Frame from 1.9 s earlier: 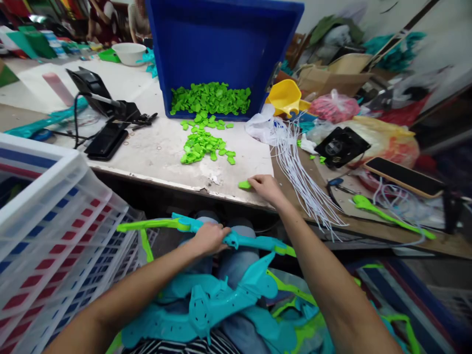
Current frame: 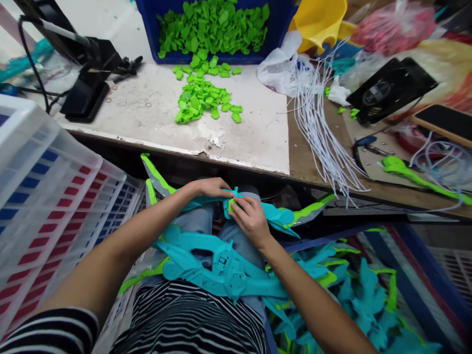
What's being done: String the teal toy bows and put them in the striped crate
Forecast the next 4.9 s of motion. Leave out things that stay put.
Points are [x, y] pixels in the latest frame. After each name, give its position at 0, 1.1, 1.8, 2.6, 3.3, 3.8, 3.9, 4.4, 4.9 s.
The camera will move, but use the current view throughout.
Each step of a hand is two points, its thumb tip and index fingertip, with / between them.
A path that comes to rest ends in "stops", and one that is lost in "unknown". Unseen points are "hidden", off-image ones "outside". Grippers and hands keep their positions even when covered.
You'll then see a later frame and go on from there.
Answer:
teal toy bow with green tips: [233, 205] [228, 204] [231, 212] [231, 211] [229, 212] [225, 208] [222, 208] [220, 204] [218, 202]
small green plastic cap: hidden hidden [252, 147] [241, 178] [230, 209] [226, 211] [224, 209] [221, 204] [218, 199]
white bowstring: hidden hidden hidden hidden hidden hidden hidden [341, 158] [336, 196]
left hand: [236, 197]/[228, 201] [232, 212]/[229, 199] [232, 209]/[230, 194] [235, 198]/[234, 201] [239, 206]/[234, 205] [232, 205]/[232, 201] [229, 202]/[229, 196] [249, 202]/[249, 199] [304, 270]/[297, 270]
right hand: [230, 211]/[228, 204] [242, 163]/[239, 161] [254, 142]/[264, 141] [239, 183]/[238, 176] [229, 212]/[228, 207] [225, 212]/[229, 195] [251, 205]/[251, 196] [356, 209]/[349, 206] [340, 239]/[336, 241]

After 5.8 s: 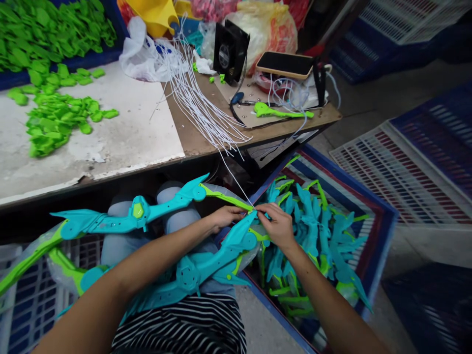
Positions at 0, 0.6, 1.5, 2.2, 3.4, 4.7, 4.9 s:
teal toy bow with green tips: [138, 212] [140, 208] [140, 208] [147, 203] [150, 206] [138, 213] [136, 214]
small green plastic cap: [137, 209] [139, 205] [139, 205] [146, 200] hidden hidden hidden
white bowstring: [227, 169] [214, 172] [241, 165] [167, 228] [64, 250] [43, 259] [62, 251]
left hand: [250, 220]/[251, 215] [251, 205]/[249, 207] [246, 209]/[240, 212] outside/[11, 264] outside outside outside
right hand: [257, 210]/[252, 211] [256, 199]/[251, 201] [247, 203]/[248, 197] [241, 186]/[240, 174] [123, 218]/[117, 211] outside outside

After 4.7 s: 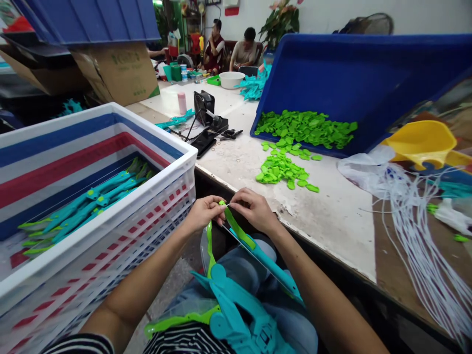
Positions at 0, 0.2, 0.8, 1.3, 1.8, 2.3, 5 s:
teal toy bow with green tips: [271, 265] [268, 263] [312, 301] [330, 319] [332, 326] [300, 301] [111, 240]
small green plastic cap: hidden hidden [323, 302] [335, 314] [334, 316] hidden [109, 241]
white bowstring: [258, 260] [262, 263] hidden hidden outside hidden [106, 218]
left hand: [231, 206]/[225, 205] [229, 211]/[223, 211] [227, 200]/[225, 204] [237, 212]/[230, 211] [230, 208]/[227, 208] [234, 213]/[232, 216] [107, 252]/[110, 239]
right hand: [228, 203]/[229, 207] [239, 193]/[239, 198] [225, 212]/[221, 213] [233, 208]/[226, 208] [229, 209]/[222, 207] [234, 209]/[232, 212] unknown

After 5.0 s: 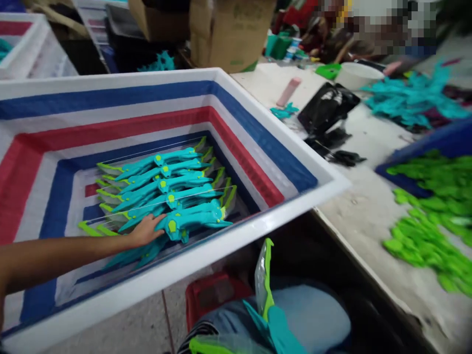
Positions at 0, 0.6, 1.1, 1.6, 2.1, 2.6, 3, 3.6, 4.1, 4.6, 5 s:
teal toy bow with green tips: [173, 226] [175, 225] [174, 202] hidden hidden hidden hidden hidden hidden hidden hidden
small green plastic cap: [172, 226] [175, 225] [174, 200] hidden hidden hidden hidden hidden hidden hidden hidden
white bowstring: [173, 200] [168, 202] [181, 193] hidden hidden hidden hidden hidden hidden hidden hidden

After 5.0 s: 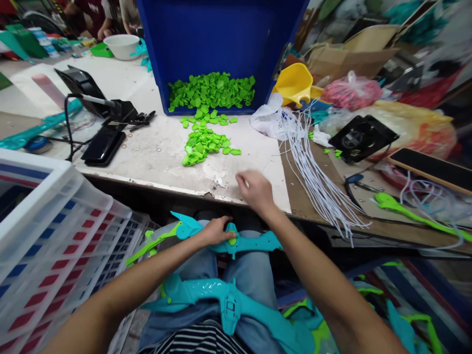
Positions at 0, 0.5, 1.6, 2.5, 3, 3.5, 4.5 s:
small green plastic cap: hidden [248, 179] [235, 245] [232, 235] [228, 243] stops
small green plastic cap: hidden hidden hidden hidden hidden [260, 175] [234, 283]
left hand: [235, 236]/[232, 225] [227, 247]/[234, 235] [239, 237]/[232, 240] [227, 247]/[234, 241] [225, 309]/[222, 280] [224, 303]/[218, 286] [229, 292]/[219, 295]
right hand: [235, 182]/[232, 182] [252, 172]/[250, 177] [235, 255]/[231, 246] [242, 202]/[237, 202] [233, 161]/[232, 163] [259, 163]/[257, 171] [234, 291]/[230, 277]

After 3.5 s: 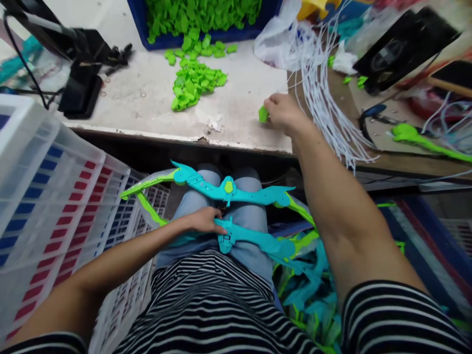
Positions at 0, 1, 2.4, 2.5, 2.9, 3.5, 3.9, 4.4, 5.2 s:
small green plastic cap: [263, 114] [232, 215] [225, 238] [225, 237] [229, 239] hidden hidden hidden hidden
small green plastic cap: hidden hidden hidden hidden hidden [223, 83] [249, 123] [247, 122] [231, 224]
left hand: [225, 234]/[220, 224] [229, 226]/[221, 230] [227, 238]/[224, 230] [226, 236]/[225, 225] [223, 253]/[232, 228] [234, 242]/[227, 222] [231, 235]/[225, 224] [232, 226]/[222, 225] [234, 221]/[220, 224]
right hand: [263, 98]/[259, 110] [232, 221]/[229, 211] [224, 243]/[223, 226] [221, 242]/[224, 217] [238, 217]/[233, 211] [220, 86]/[220, 78] [246, 124]/[246, 119] [247, 129]/[249, 129] [231, 226]/[227, 214]

